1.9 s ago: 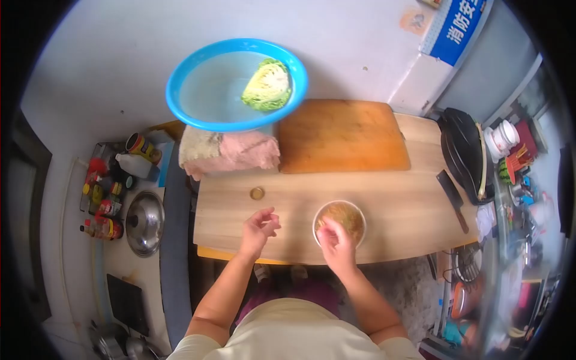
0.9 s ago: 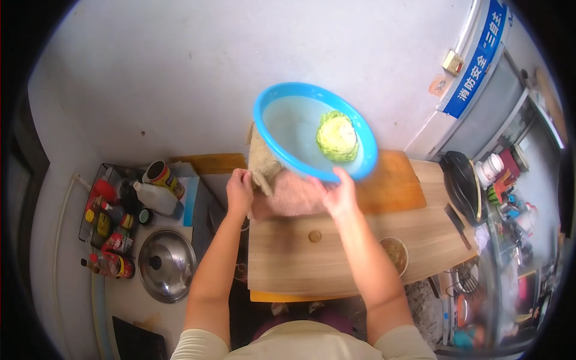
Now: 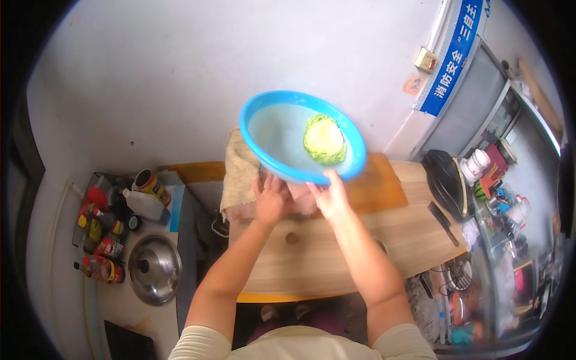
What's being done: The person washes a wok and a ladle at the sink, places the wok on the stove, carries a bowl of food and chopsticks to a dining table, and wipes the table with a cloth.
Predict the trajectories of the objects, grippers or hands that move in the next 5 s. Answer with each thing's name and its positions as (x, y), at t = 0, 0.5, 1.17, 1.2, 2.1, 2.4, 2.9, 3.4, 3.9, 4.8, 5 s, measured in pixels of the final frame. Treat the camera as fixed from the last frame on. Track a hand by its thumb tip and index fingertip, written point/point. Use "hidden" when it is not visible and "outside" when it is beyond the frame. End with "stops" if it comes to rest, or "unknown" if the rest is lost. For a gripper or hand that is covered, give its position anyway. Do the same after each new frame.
blue plastic basin with cabbage: (302, 138) (288, 140) (367, 165) (367, 165) (367, 165) (367, 165) (367, 165) (367, 165) hidden hidden hidden
pink cloth: (293, 200) (291, 225) (269, 263) (267, 262) (247, 296) (214, 315) (175, 344) (161, 327) (139, 324) (138, 333) (149, 338)
black induction cooktop: (130, 342) (130, 342) (130, 342) (130, 342) (130, 342) (130, 342) (130, 342) (130, 342) (131, 355) (120, 357) (121, 358)
left hand: (286, 198)/(285, 189) (291, 221)/(292, 217) (249, 260)/(251, 255) (246, 263)/(248, 258) (252, 315)/(226, 295) (205, 335)/(190, 323) outside/(160, 355) (156, 356)/(144, 350) (156, 356)/(159, 357) outside/(138, 359) outside
right hand: (324, 168)/(321, 167) (319, 166)/(314, 167) (293, 244)/(288, 215) (287, 266)/(278, 228) (252, 300)/(243, 296) (211, 325)/(204, 323) (144, 331)/(143, 328) (157, 336)/(144, 321) (130, 328)/(124, 323) (137, 337)/(134, 340) (146, 339)/(144, 344)

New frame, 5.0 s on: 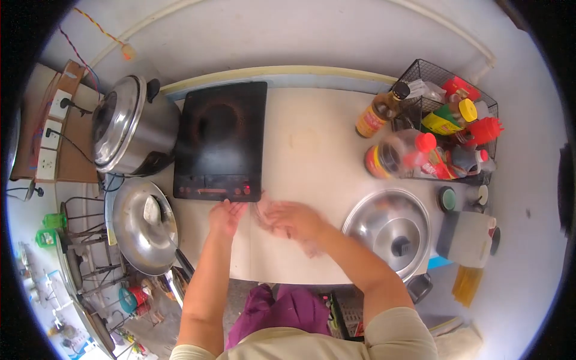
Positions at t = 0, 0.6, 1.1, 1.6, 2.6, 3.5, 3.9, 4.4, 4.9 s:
pink cloth: (284, 222) (260, 241) (232, 252) (239, 268) stops
black induction cooktop: (220, 141) (245, 94) stops
steel wok: (145, 226) (145, 226) (142, 230) (146, 226) (196, 200) (179, 164) stops
steel ladle with red and black handle: (161, 225) (161, 225) (161, 225) (159, 235) (205, 242) (109, 213) stops
black power plug with cord: (49, 132) (49, 132) (49, 132) (49, 132) (49, 132) (49, 132) (50, 132) (49, 134) (66, 172)
left hand: (227, 199)/(233, 194) (242, 238)/(241, 231) (169, 290)/(162, 280) (175, 289)/(176, 282) (212, 291)/(210, 287) (72, 187)/(74, 174) (54, 157)/(57, 144) (61, 164)/(61, 147) (69, 187)/(72, 170)
right hand: (283, 229)/(272, 222) (261, 252)/(253, 236) (231, 255)/(223, 241) (180, 274)/(188, 264) (222, 294)/(230, 275) (64, 186)/(63, 172) (52, 133)/(57, 130) (51, 137)/(58, 134) (64, 168)/(69, 168)

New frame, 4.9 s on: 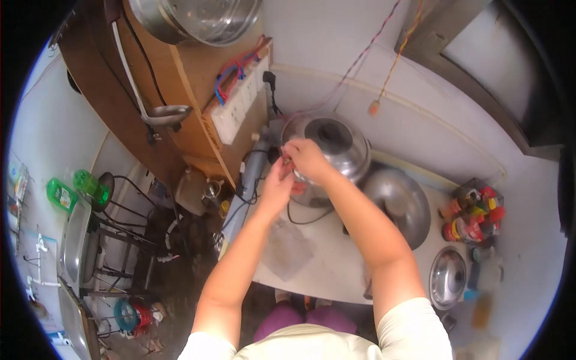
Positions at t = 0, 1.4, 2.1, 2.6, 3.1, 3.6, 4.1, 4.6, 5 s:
steel wok: (396, 207) (374, 249) outside outside (73, 339) (81, 318) (88, 312) stops
steel ladle with red and black handle: (398, 214) (381, 277) outside outside (77, 342) stops
black power plug with cord: (278, 153) (268, 219) hidden hidden hidden hidden hidden hidden hidden
left hand: (293, 173)/(287, 156) (351, 314)/(348, 315) outside unknown
right hand: (286, 147)/(285, 152) (384, 318)/(393, 300) outside unknown

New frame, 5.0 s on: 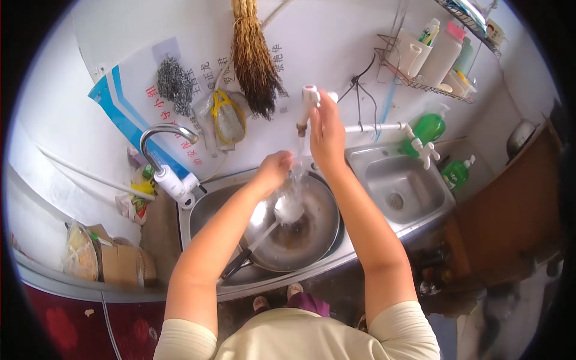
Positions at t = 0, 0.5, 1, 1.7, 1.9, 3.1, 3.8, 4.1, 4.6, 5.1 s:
steel ladle with red and black handle: (267, 231) (268, 228) (258, 215) (257, 199) (258, 205) (259, 233) (251, 239) (252, 238) (242, 230) (235, 224)
yellow-edged mesh scouring pad: (228, 118) (228, 118) (228, 118) (228, 118) (228, 118) (224, 115) (222, 109) (212, 110) (275, 215) (294, 218)
left hand: (288, 159)/(293, 158) (257, 244)/(253, 242) (251, 223)/(250, 219) (250, 205)/(252, 199) (251, 209)/(252, 203) (245, 241)/(240, 238) (240, 249)/(244, 244) (241, 248)/(244, 243) (238, 239)/(234, 240) (226, 238)/(221, 239)
right hand: (314, 110)/(319, 98) (297, 191)/(295, 188) (306, 205)/(307, 192) (303, 191)/(305, 190) (277, 200)/(287, 189) (230, 130)/(241, 113) (226, 110)/(233, 104) (215, 98)/(220, 93) (280, 221)/(282, 217) (294, 231)/(293, 223)

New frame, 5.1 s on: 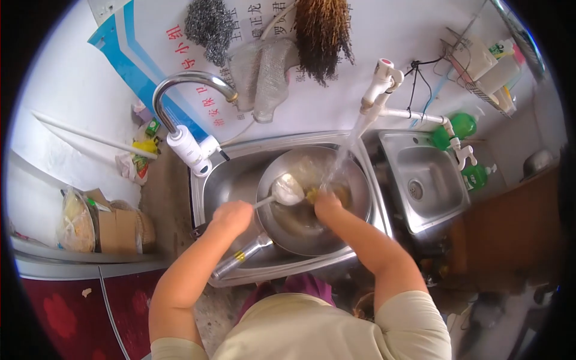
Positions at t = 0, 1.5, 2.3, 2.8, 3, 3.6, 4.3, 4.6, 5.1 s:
steel ladle with red and black handle: (265, 202) (261, 204) (230, 202) (225, 210) (235, 213) (258, 219) (295, 201) (296, 205) (275, 209)
yellow-edged mesh scouring pad: (320, 195) (316, 247) (271, 184) (285, 163) (266, 211) (332, 167) (342, 214) stops
left hand: (248, 215)/(242, 216) (246, 220)/(241, 216) (215, 226)/(211, 218) (207, 231)/(204, 225) unknown
right hand: (319, 209)/(316, 200) (322, 252)/(323, 250) (269, 196)/(260, 182) (280, 168)/(288, 153) (274, 216)/(269, 207) (342, 181)/(340, 175) (359, 174)/(355, 163) (360, 124)/(388, 84) (345, 113)/(379, 68)

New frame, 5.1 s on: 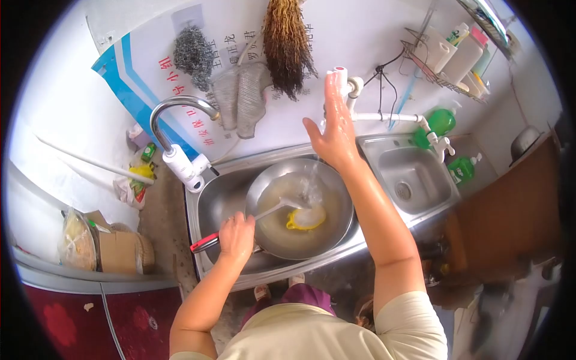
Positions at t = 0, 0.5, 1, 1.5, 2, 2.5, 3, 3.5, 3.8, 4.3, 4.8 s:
steel ladle with red and black handle: (262, 215) (256, 217) (240, 220) (239, 223) (239, 226) (246, 223) (243, 221) (240, 222) (237, 222) (234, 227) (232, 224)
yellow-edged mesh scouring pad: (305, 218) (294, 224) (303, 218) (310, 200) (299, 206) (295, 203) (284, 163) (256, 110) (242, 90) (252, 75) (246, 98)
left hand: (246, 228)/(248, 223) (241, 224)/(241, 223) (221, 231)/(222, 229) unknown
right hand: (309, 120)/(332, 76) (295, 214)/(298, 204) (301, 223)/(303, 213) (302, 182)/(304, 191) (304, 177)/(296, 191) (287, 193)/(286, 191) (266, 168)/(277, 164) (258, 78)/(252, 96) (237, 74)/(243, 74) (242, 62)/(260, 65) (251, 117)/(271, 110)

